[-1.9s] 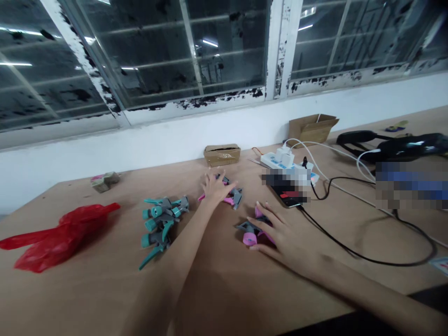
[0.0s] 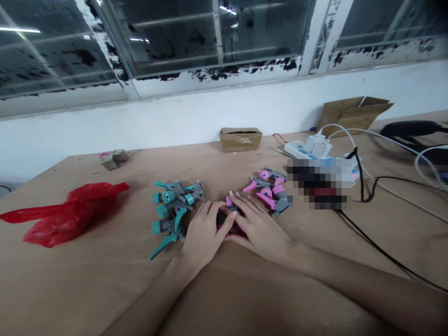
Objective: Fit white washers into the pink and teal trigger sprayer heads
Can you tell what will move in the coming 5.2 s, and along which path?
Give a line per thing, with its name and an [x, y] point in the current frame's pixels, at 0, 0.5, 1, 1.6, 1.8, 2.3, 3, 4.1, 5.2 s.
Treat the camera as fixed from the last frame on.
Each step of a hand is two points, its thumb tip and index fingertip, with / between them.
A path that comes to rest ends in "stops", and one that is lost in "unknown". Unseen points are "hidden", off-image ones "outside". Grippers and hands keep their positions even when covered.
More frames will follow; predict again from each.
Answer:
pink and grey trigger sprayer head: [226, 222] [222, 224] [258, 230] [258, 231] [258, 232] [258, 235] [264, 231] [264, 232] [259, 234]
white washer: hidden hidden [250, 232] [251, 234] [250, 234] [250, 237] [239, 221] [255, 233] [251, 235]
left hand: [231, 214]/[229, 211] [215, 204]/[219, 209] [249, 243]/[251, 227] [252, 245]/[258, 234] [248, 238]/[256, 236] [248, 237]/[252, 237] [233, 222]/[236, 225] [249, 241]/[262, 234] [258, 246]/[255, 226]
right hand: [226, 238]/[226, 209] [230, 242]/[225, 210] [266, 234]/[259, 232] [266, 232]/[262, 235] [265, 231]/[261, 235] [265, 233]/[259, 233] [268, 226]/[270, 231] [266, 225]/[266, 232] [267, 231]/[260, 223]

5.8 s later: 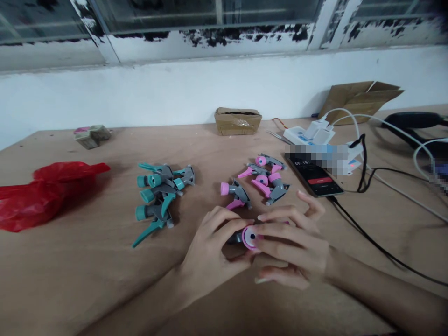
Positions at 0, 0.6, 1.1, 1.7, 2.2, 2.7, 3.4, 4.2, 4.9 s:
pink and grey trigger sprayer head: [246, 237] [242, 248] [245, 255] [244, 256] [247, 260] [243, 229] [248, 229] [250, 218] [257, 169]
white washer: [251, 237] [248, 245] [249, 252] [247, 254] [249, 257] [249, 230] [249, 223] [249, 217] [250, 168]
left hand: [252, 246]/[253, 231] [251, 255]/[251, 240] [258, 261]/[251, 247] [255, 261]/[247, 252] [261, 269]/[246, 257] [250, 241]/[248, 222] [253, 242]/[253, 243] [233, 218]/[238, 210] [225, 201]/[231, 188]
right hand: [255, 277]/[254, 251] [269, 294]/[251, 255] [259, 295]/[255, 262] [258, 292]/[253, 269] [244, 297]/[251, 270] [258, 245]/[252, 240] [256, 245]/[253, 238] [255, 227]/[254, 229] [261, 185]/[263, 187]

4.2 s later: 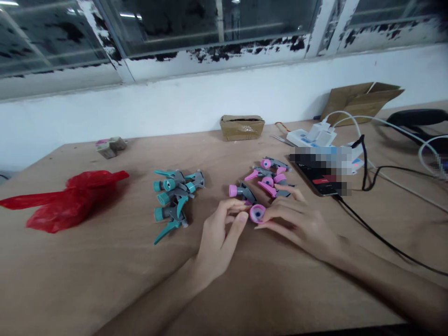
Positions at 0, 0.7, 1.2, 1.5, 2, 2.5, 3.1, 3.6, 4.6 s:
pink and grey trigger sprayer head: [258, 215] [262, 170] [254, 164] stops
pink and grey trigger sprayer head: [244, 194] [246, 197] [258, 221] [262, 222] [265, 232] [265, 233] [265, 235] [265, 235] [267, 239]
white washer: [258, 214] [256, 169] [248, 162] stops
left hand: [243, 215]/[246, 207] [234, 201]/[239, 189] [254, 227]/[251, 215] [255, 229]/[254, 217] [255, 234]/[252, 224] [253, 236]/[252, 226] [254, 241]/[251, 229] [253, 240]/[253, 229] [248, 243]/[253, 233]
right hand: [264, 223]/[263, 224] [267, 185]/[269, 187] [254, 243]/[247, 207] [258, 230]/[248, 210] [258, 241]/[250, 221] [255, 242]/[253, 230] [255, 246]/[253, 232] [255, 245]/[253, 232] [259, 245]/[259, 236]

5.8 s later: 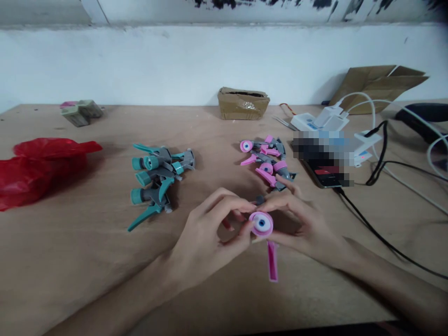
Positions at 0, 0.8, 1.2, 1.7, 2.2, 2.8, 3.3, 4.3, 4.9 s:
pink and grey trigger sprayer head: [263, 224] [262, 233] [272, 243] [251, 225] [257, 223] [254, 224] [255, 227] [255, 216] [261, 208]
white washer: [261, 223] [258, 230] [262, 241] [254, 228] [258, 228] [255, 228] [255, 231] hidden [262, 216]
left hand: [251, 227]/[257, 215] [260, 226]/[265, 236] [271, 244]/[274, 234] [258, 231]/[256, 218] [260, 229]/[259, 214] [256, 228]/[258, 215] [256, 232]/[259, 218] [253, 231]/[261, 231] [263, 218]/[269, 220]
right hand: [260, 235]/[262, 217] [256, 236]/[255, 223] [271, 257]/[258, 225] [263, 234]/[258, 231] [269, 231]/[267, 231] [265, 229]/[264, 229] [266, 232]/[263, 230] [266, 229]/[266, 230] [266, 221]/[265, 215]

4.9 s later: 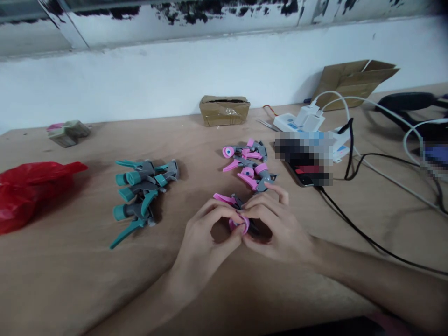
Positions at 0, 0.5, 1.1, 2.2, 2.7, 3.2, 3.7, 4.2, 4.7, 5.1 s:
pink and grey trigger sprayer head: [238, 216] [239, 217] [238, 220] [245, 224] [243, 225] [246, 216] [249, 215] [243, 230] stops
white washer: [239, 224] hidden hidden hidden hidden [216, 204] [230, 212] [242, 230] [242, 230] [241, 234]
left hand: [239, 226]/[244, 228] [237, 228]/[238, 231] [237, 235]/[234, 231] [231, 226]/[231, 228] [228, 222]/[229, 227] [214, 198]/[218, 206] [228, 214]/[234, 202] [237, 229]/[246, 226] [240, 232]/[243, 228] [234, 236]/[237, 234]
right hand: [245, 228]/[242, 223] [245, 231]/[243, 229] [246, 233]/[242, 231] [240, 224]/[239, 218] [239, 224]/[238, 218] [246, 225]/[242, 208] [246, 231]/[245, 209] [241, 246]/[238, 219] [240, 245]/[236, 222] [240, 242]/[240, 229]

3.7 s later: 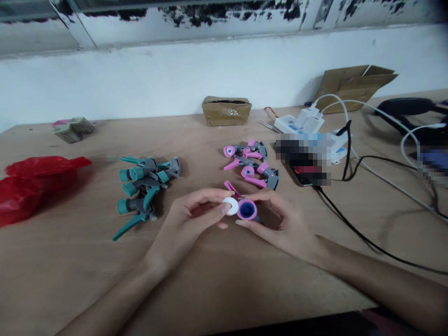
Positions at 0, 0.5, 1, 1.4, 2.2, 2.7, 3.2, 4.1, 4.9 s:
pink and grey trigger sprayer head: [249, 209] [242, 223] [241, 222] [240, 224] [253, 221] [255, 183] [246, 180] [234, 177] [234, 177]
white washer: [230, 206] [241, 224] [241, 224] [240, 228] [243, 221] [245, 176] [240, 174] [229, 171] [229, 171]
teal and grey trigger sprayer head: [135, 210] [135, 210] [135, 210] [135, 210] [135, 210] [135, 210] [135, 210] [135, 210] [145, 226]
teal and grey trigger sprayer head: [143, 178] [143, 178] [143, 178] [143, 178] [143, 178] [143, 178] [143, 178] [143, 178] [155, 186]
left hand: [229, 208]/[234, 197] [236, 223]/[245, 220] [239, 226]/[243, 222] [234, 230]/[236, 228] [238, 219]/[242, 221] [190, 233]/[199, 235] [203, 194]/[206, 192] [151, 150]/[152, 144] [135, 244]/[124, 208]
right hand: [245, 225]/[244, 204] [240, 240]/[238, 213] [239, 239]/[236, 216] [239, 236]/[240, 224] [240, 232]/[243, 217] [248, 183]/[251, 153] [237, 191]/[247, 150] unknown

